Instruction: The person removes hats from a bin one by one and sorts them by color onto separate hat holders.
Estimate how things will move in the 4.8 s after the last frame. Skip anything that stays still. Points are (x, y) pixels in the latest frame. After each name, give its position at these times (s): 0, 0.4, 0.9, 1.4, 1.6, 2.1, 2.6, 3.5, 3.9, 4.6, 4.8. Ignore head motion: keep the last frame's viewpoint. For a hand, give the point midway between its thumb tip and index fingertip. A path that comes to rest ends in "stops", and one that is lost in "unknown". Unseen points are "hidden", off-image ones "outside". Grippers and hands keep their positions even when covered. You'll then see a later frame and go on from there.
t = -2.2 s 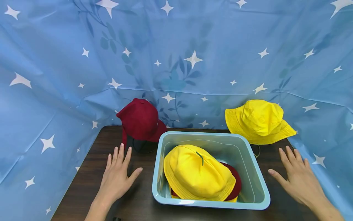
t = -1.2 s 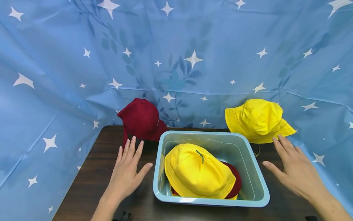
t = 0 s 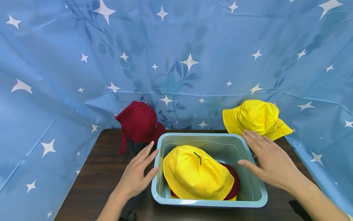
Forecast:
yellow bucket hat with green sprout: (197, 173) (197, 173) (197, 173) (197, 173) (197, 173) (197, 173) (197, 173) (198, 172) (201, 169) (210, 160) (214, 157)
right hand: (243, 150) (230, 150) (216, 152) (208, 157) (207, 158) (204, 158) (203, 160) (203, 155) (206, 151) (218, 139) (225, 135)

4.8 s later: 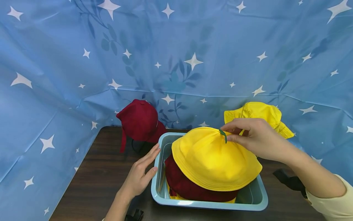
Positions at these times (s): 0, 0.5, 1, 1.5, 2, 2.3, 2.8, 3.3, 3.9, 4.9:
yellow bucket hat with green sprout: (216, 158) (227, 147) (239, 136) (249, 127) (259, 119) (265, 114) (272, 108) (277, 102) (286, 97) (287, 93)
right hand: (228, 136) (241, 125) (258, 111) (271, 101) (285, 91) (291, 86) (299, 76) (306, 67) (306, 59) (310, 57)

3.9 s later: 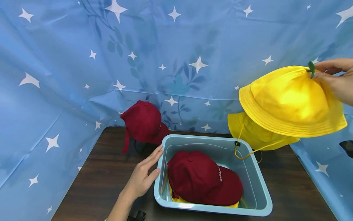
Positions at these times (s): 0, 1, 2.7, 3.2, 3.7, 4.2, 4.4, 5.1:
yellow bucket hat with green sprout: (292, 101) (293, 98) (277, 118) (274, 120) (270, 123) (268, 126) stops
right hand: (314, 64) (318, 62) (297, 92) (292, 96) (288, 100) (290, 106) (291, 108) (289, 109)

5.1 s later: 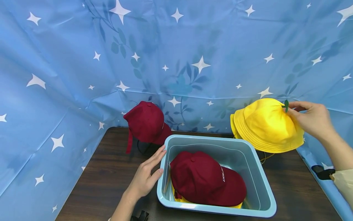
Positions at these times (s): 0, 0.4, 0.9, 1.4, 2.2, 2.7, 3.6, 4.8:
right hand: (291, 108) (293, 104) (280, 109) (261, 118) (225, 130) (203, 143) (197, 167) (200, 167)

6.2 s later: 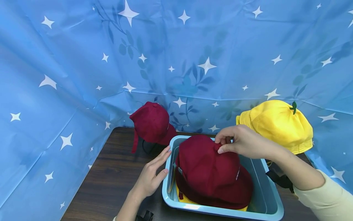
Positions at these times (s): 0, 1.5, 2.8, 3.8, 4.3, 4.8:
dark red baseball cap: (209, 166) (201, 118) (164, 97) (153, 114) (153, 120) (154, 122)
right hand: (221, 151) (213, 101) (180, 81) (163, 98) (161, 102) (160, 106)

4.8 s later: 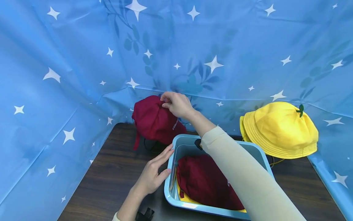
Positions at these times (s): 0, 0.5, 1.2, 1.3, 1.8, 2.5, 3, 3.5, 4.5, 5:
right hand: (164, 103) (165, 105) (168, 105) (170, 105) (182, 106) (200, 113) (204, 126) (203, 141) (203, 159) (204, 167)

